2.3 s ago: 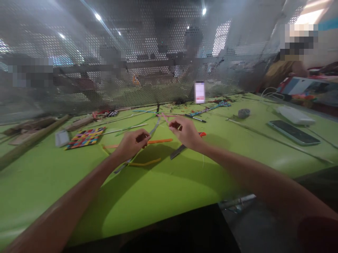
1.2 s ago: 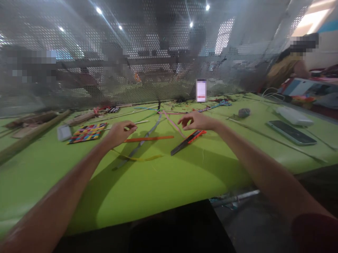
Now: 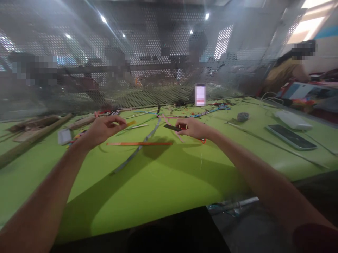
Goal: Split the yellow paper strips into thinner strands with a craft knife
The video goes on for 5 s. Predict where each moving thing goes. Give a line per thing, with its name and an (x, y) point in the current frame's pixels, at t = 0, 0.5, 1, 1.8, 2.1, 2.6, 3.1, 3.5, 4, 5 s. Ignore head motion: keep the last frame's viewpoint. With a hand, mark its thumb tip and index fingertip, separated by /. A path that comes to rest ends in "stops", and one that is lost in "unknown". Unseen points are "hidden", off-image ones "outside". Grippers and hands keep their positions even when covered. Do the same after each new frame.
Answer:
orange craft knife with dark blade: (184, 133) (194, 129) (186, 138) (177, 128) (177, 129) (176, 135) (165, 146) stops
yellow paper strip: (108, 129) (79, 113) (150, 142) (156, 87) (154, 92) (151, 133) (131, 134) (132, 135) stops
left hand: (129, 126)/(126, 125) (98, 113)/(84, 120) (153, 138)/(154, 139) (162, 146)/(158, 146) (164, 152)/(161, 149) (162, 143)/(161, 143) stops
right hand: (178, 134)/(178, 131) (174, 124)/(169, 123) (166, 136)/(157, 128) (166, 135)/(156, 126) (167, 133)/(155, 127) (165, 139)/(174, 142) (166, 144)/(169, 150) (165, 145)/(168, 150) (164, 146)/(168, 151) (162, 146)/(167, 151)

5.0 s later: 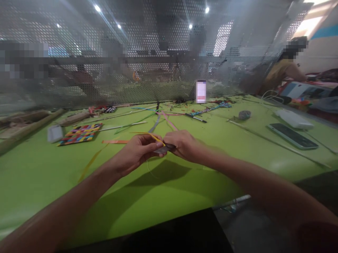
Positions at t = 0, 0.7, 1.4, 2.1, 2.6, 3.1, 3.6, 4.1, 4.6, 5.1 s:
right hand: (164, 145)/(169, 150) (164, 145)/(166, 151) (161, 146)/(164, 151) stops

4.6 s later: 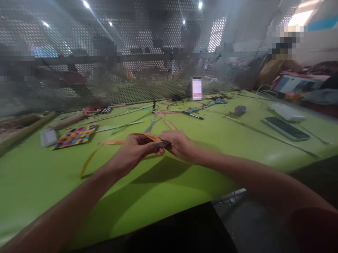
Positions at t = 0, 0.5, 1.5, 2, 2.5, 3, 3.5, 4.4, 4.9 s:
orange craft knife with dark blade: (167, 144) (167, 144) (167, 142) (172, 136) (181, 146) stops
yellow paper strip: (130, 134) (131, 135) (130, 133) (90, 121) (101, 107) (122, 93) (146, 107) (175, 132) (183, 140)
left hand: (163, 146)/(163, 147) (163, 146)/(164, 147) (161, 141)/(161, 141) (157, 138)/(156, 133) (162, 143)/(160, 136) (161, 142)/(160, 137) (165, 150)/(164, 143) (169, 170)/(170, 162) (163, 183)/(162, 175)
right hand: (158, 145)/(161, 152) (158, 145)/(161, 152) (161, 142)/(164, 148) (173, 138)/(174, 135) (160, 141)/(161, 143) (162, 143)/(166, 144) (162, 136)/(164, 135) (187, 113)/(185, 112) (216, 101)/(218, 102)

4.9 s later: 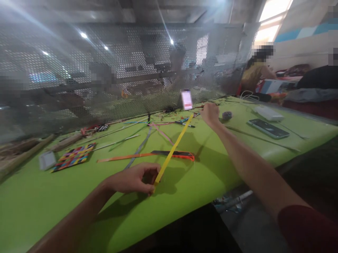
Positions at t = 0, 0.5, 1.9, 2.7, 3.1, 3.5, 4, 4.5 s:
yellow paper strip: (174, 148) (168, 151) (136, 143) (140, 140) stops
thin yellow paper strand: (198, 112) (209, 111) hidden (152, 150) (141, 173) (151, 150) (152, 151) (139, 170)
left hand: (158, 192)/(157, 184) (141, 192)/(145, 186) (114, 156)/(116, 156) (149, 147)/(148, 151) (147, 145)/(146, 147) (152, 151)/(151, 153) (151, 153)/(149, 157) (145, 145)/(145, 147)
right hand: (203, 109)/(206, 110) (221, 104)/(223, 105) (179, 119)/(180, 120) (160, 147)/(162, 148) (162, 143)/(164, 144) (153, 151)/(153, 150) (159, 141)/(160, 143) (168, 141)/(170, 144)

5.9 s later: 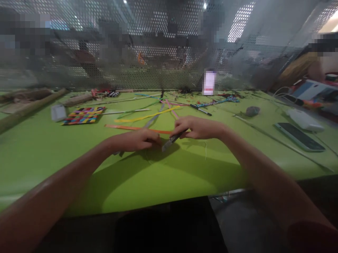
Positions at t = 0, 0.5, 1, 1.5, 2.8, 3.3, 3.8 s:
orange craft knife with dark blade: (178, 135) (173, 137) (169, 141) (172, 144) (173, 138) (173, 138) (175, 135)
left hand: (154, 145)/(164, 150) (155, 148)/(162, 154) (154, 148)/(156, 155) (159, 140)/(162, 143) (160, 143)/(164, 143) stops

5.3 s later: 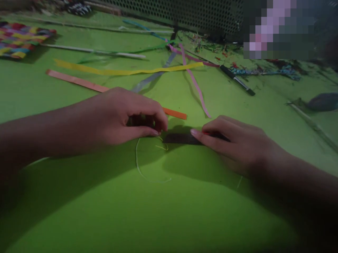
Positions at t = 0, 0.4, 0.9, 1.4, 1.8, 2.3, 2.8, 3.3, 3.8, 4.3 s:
left hand: (157, 132)/(163, 131) (159, 131)/(161, 128) (158, 131)/(161, 127) (158, 134)/(160, 133) (163, 136)/(159, 137) (159, 133)/(158, 137) (160, 130)/(158, 136) (160, 131)/(160, 137) (160, 128)/(161, 135) (158, 129)/(158, 137)
right hand: (201, 140)/(199, 141) (203, 143)/(201, 146) (202, 140)/(201, 143) (207, 151)/(194, 139) (205, 151)/(196, 140) (206, 150)/(195, 141) (205, 149)/(195, 140) (207, 149)/(193, 139) (206, 149)/(194, 139) (203, 145)/(195, 143)

